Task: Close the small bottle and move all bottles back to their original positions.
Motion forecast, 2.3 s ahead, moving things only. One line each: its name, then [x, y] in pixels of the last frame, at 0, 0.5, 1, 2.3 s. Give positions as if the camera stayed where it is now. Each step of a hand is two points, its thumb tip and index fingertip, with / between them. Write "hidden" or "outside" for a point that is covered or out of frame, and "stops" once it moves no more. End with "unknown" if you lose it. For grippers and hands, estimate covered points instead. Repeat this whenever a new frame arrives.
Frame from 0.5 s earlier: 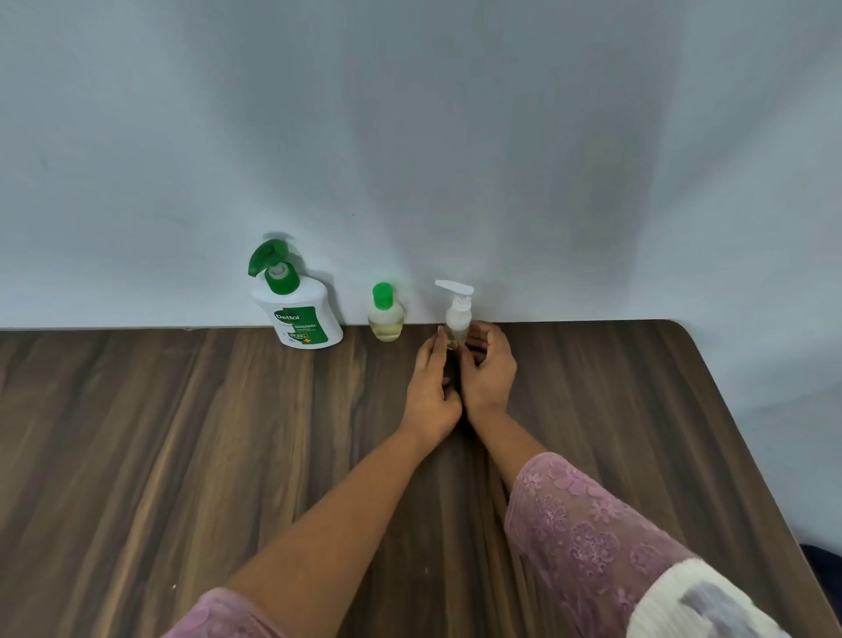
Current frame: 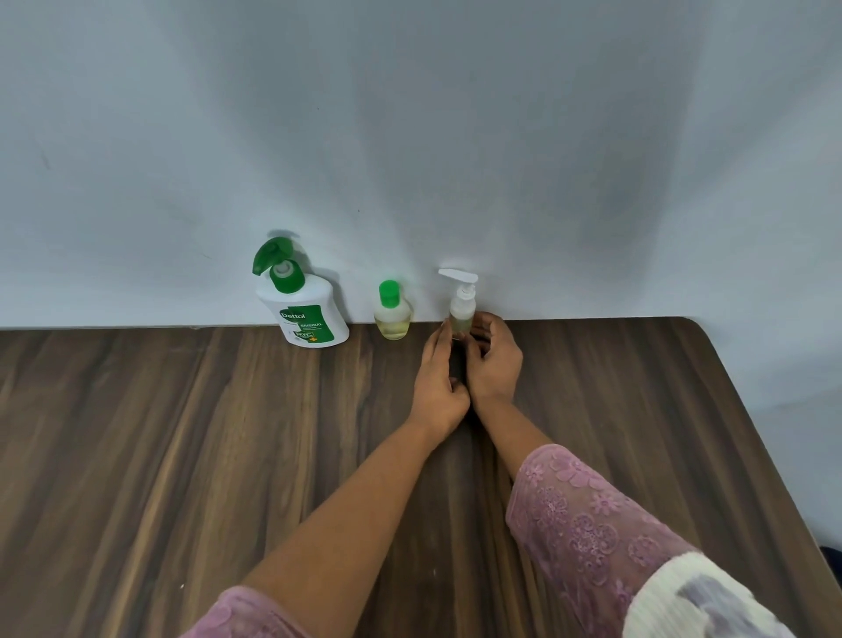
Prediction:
left hand: [449, 387]/[447, 324] [457, 402]/[434, 341] outside/[395, 560] outside
right hand: [470, 337]/[472, 317] [472, 346]/[486, 318] [424, 577]/[444, 522] outside/[280, 620]

